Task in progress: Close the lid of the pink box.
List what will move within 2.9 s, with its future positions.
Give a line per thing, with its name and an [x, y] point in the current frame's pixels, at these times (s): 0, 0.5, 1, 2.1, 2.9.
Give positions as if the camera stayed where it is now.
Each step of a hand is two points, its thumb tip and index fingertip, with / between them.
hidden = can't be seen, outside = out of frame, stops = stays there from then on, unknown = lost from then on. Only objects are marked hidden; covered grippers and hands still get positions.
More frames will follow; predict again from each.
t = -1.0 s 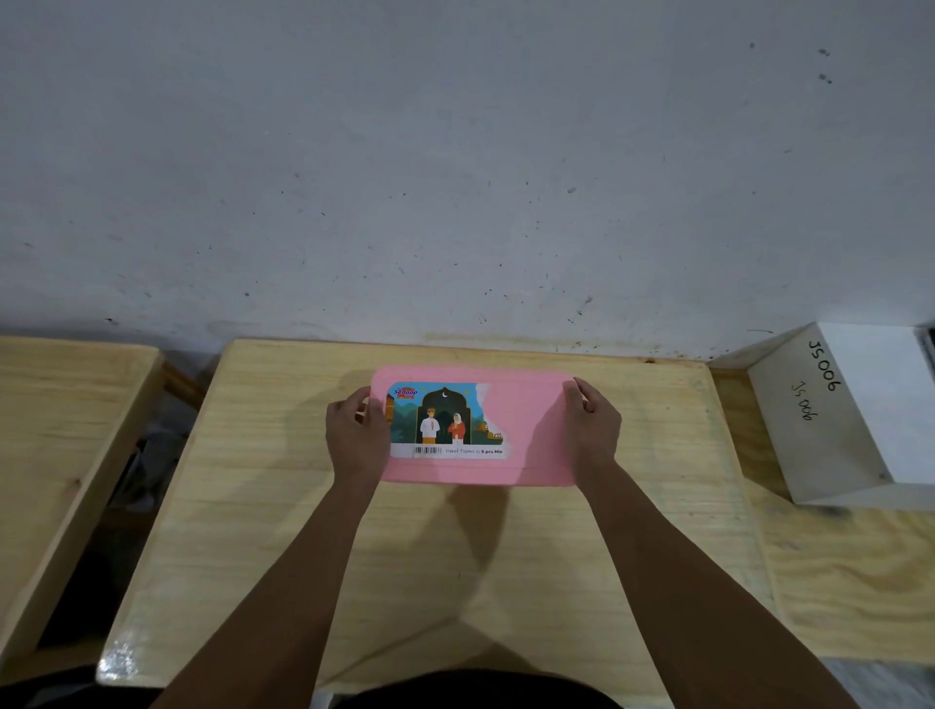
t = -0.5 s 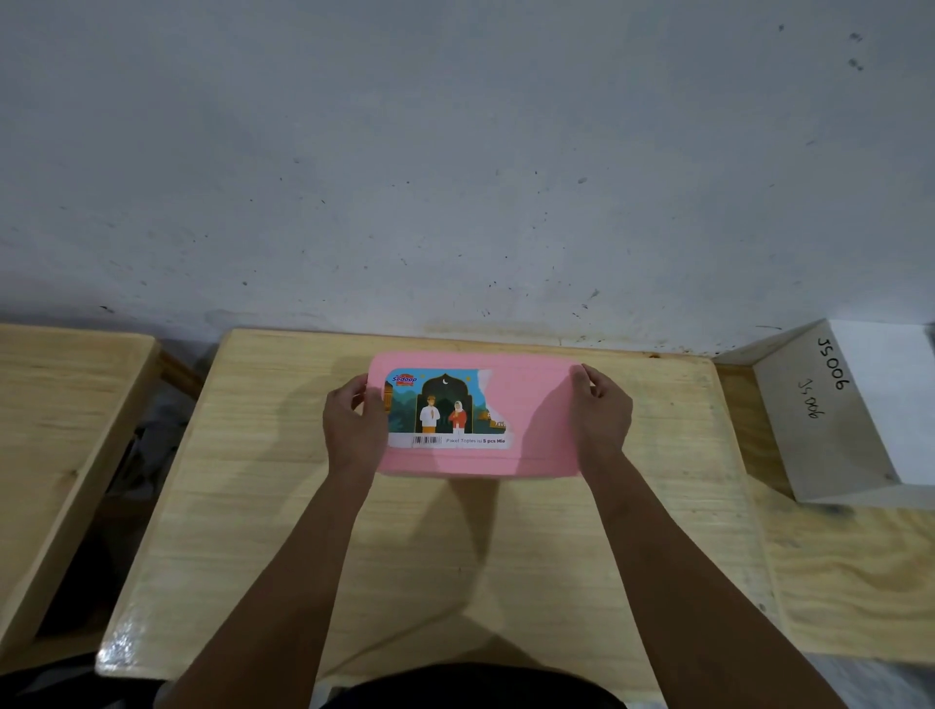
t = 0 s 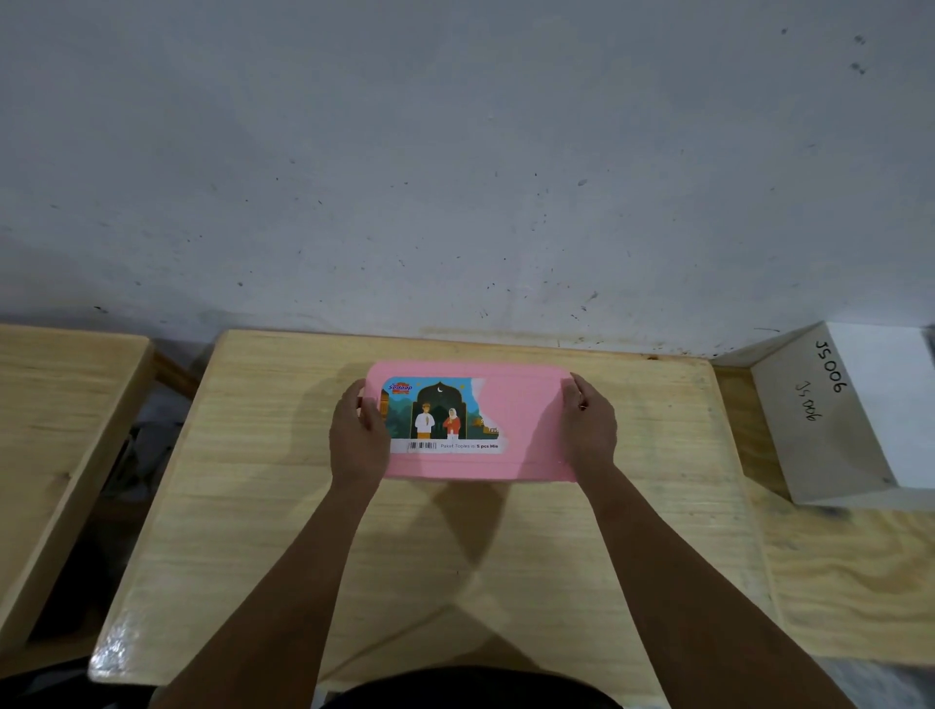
pink box with picture-labeled lid: [470, 421] [470, 422] [467, 422] [466, 406] [462, 368]
left hand: [367, 398]/[363, 382] [390, 403]/[372, 370] [398, 399]/[387, 365] [379, 381]/[383, 382] [378, 349]/[384, 354]
right hand: [572, 380]/[570, 374] [557, 394]/[566, 368] [535, 394]/[542, 369] [533, 394]/[558, 395] [527, 346]/[546, 348]

